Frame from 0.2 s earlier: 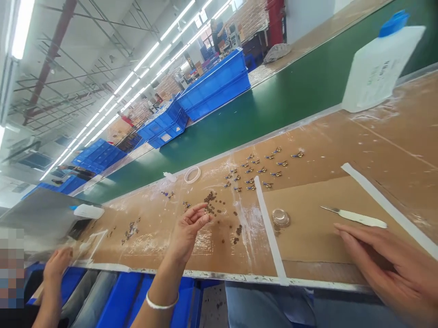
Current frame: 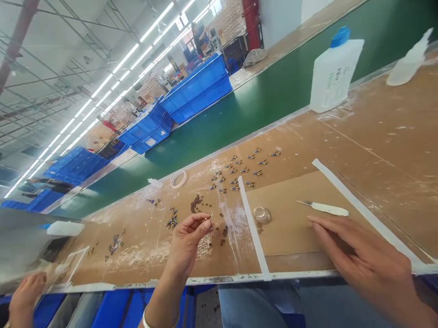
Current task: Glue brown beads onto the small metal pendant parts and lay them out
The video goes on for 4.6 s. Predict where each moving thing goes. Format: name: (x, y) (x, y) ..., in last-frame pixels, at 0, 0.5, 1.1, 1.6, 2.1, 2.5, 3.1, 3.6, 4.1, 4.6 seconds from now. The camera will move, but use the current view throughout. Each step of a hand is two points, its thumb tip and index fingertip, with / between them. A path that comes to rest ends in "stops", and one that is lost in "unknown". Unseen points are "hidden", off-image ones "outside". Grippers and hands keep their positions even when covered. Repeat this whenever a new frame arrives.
small metal pendant: (211, 216) (230, 219) (250, 208) (254, 207) (212, 225) (208, 243) (211, 241) (210, 239) (217, 165) hidden
left hand: (210, 221)/(207, 216) (228, 223)/(225, 218) (250, 213)/(247, 209) (251, 211)/(252, 211) (213, 229)/(208, 227) (209, 244)/(205, 246) (210, 244)/(208, 246) (209, 240)/(206, 242) (221, 166)/(218, 168) (213, 214)/(216, 215)
right hand: (317, 226)/(310, 220) (321, 225)/(315, 216) (326, 222)/(318, 214) (328, 222)/(322, 214) (326, 223)/(320, 214) (321, 226)/(313, 217) (322, 227)/(312, 217) (322, 226)/(314, 216) (322, 225)/(316, 219) (320, 229)/(312, 219)

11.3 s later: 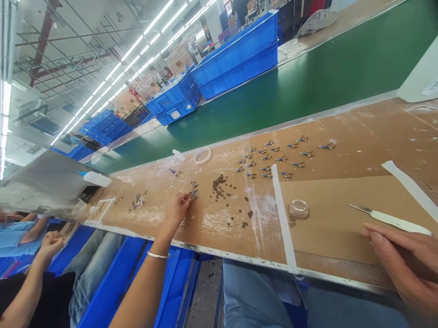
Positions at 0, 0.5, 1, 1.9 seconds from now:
small metal pendant: (191, 196) (221, 211) (255, 214) (278, 203)
left hand: (191, 198)/(192, 196) (221, 207)/(218, 206) (256, 207)/(251, 211) (279, 204)/(273, 202)

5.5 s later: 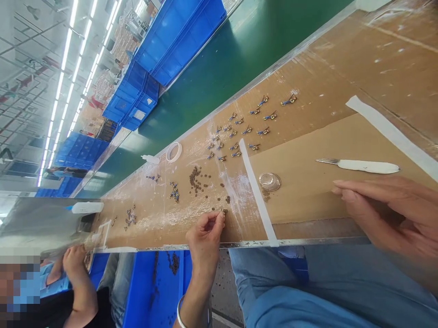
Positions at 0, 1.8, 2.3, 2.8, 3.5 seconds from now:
small metal pendant: hidden hidden (176, 189) (191, 184) (245, 180)
left hand: (224, 213)/(223, 215) (184, 166)/(183, 167) (176, 183)/(174, 182) (190, 185)/(190, 180) (246, 176)/(242, 184)

